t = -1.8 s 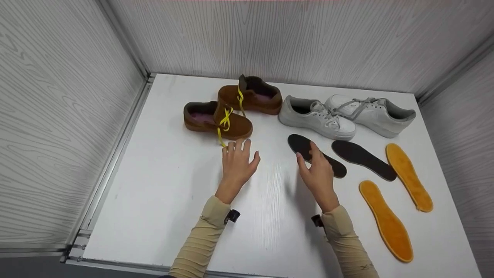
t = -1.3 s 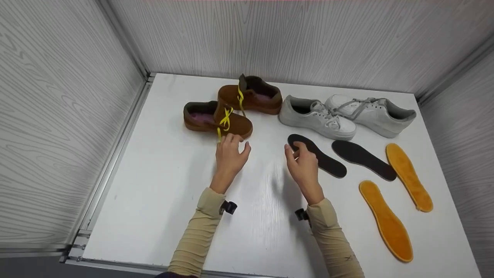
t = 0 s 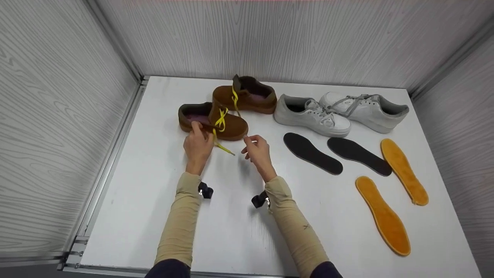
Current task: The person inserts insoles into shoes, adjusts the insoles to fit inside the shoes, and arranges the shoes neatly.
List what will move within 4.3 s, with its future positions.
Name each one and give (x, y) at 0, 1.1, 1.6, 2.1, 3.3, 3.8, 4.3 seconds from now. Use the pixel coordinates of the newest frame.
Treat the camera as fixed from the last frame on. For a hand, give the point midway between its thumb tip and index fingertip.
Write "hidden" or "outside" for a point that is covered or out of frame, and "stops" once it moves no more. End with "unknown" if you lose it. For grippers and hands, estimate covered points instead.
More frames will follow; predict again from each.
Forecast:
brown shoe with yellow laces: (212, 122) (213, 121) (216, 121) (219, 126) (227, 136) (246, 149) (257, 165)
left hand: (201, 126) (201, 125) (207, 127) (217, 130) (240, 140) (224, 135) (241, 149)
right hand: (242, 135) (219, 132) (218, 131) (222, 127) (245, 133) (261, 140) (274, 154)

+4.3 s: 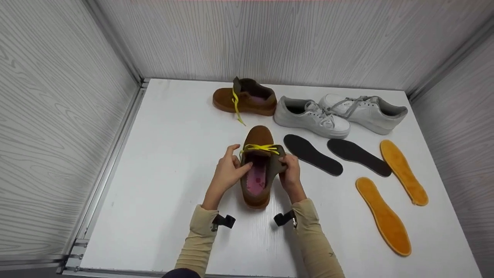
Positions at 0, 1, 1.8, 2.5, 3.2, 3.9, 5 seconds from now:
left hand: (242, 151) (244, 159) (245, 164) (246, 166) (247, 169) (245, 164) (250, 145)
right hand: (275, 156) (274, 160) (279, 155) (277, 151) (273, 156) (271, 157) (268, 146)

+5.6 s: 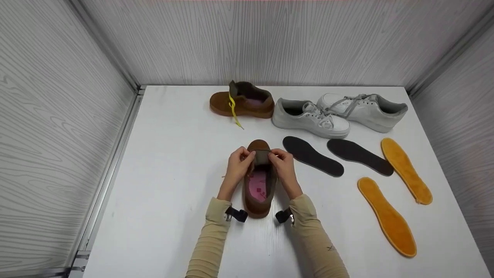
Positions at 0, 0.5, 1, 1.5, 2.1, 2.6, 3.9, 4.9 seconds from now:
black insole: (313, 157) (313, 157) (313, 157) (313, 157) (311, 157) (308, 156) (281, 148) (270, 178)
left hand: (249, 152) (249, 150) (247, 142) (246, 128) (245, 129) (244, 130) (250, 131) (252, 144)
right hand: (265, 150) (265, 150) (268, 143) (292, 143) (302, 152) (298, 150) (272, 144) (256, 157)

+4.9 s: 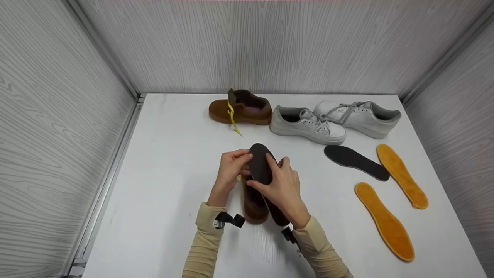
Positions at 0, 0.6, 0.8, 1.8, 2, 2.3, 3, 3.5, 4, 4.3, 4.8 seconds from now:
black insole: (269, 183) (273, 193) (276, 195) (276, 212) (272, 209) (266, 203) (263, 196) (263, 194) (262, 193) stops
right hand: (255, 163) (261, 166) (267, 165) (261, 194) (257, 193) (255, 189) (254, 180) (250, 186) (250, 190) (255, 194) (253, 201)

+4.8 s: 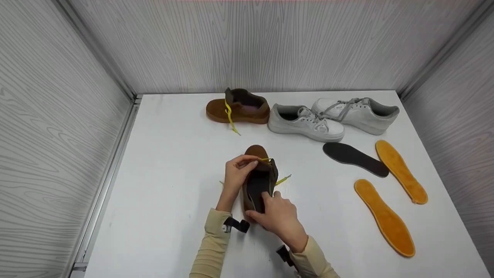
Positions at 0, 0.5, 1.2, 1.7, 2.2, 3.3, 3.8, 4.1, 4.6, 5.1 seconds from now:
black insole: (259, 190) (259, 188) (259, 185) (259, 181) stops
right hand: (252, 200) (252, 201) (252, 193) (250, 189) (251, 184) (251, 189) (254, 190) (254, 190) (252, 191) (248, 184)

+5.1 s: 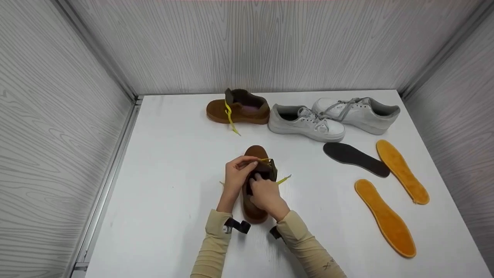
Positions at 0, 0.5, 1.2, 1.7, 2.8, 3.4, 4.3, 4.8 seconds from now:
black insole: (259, 178) (258, 179) (258, 178) (258, 179) (258, 187) (258, 187) (258, 187) (257, 191)
left hand: (253, 156) (254, 156) (254, 156) (254, 156) (244, 172) (243, 175) stops
right hand: (248, 185) (250, 188) (253, 193) (252, 194) (270, 183) (267, 188) (266, 181) (265, 180)

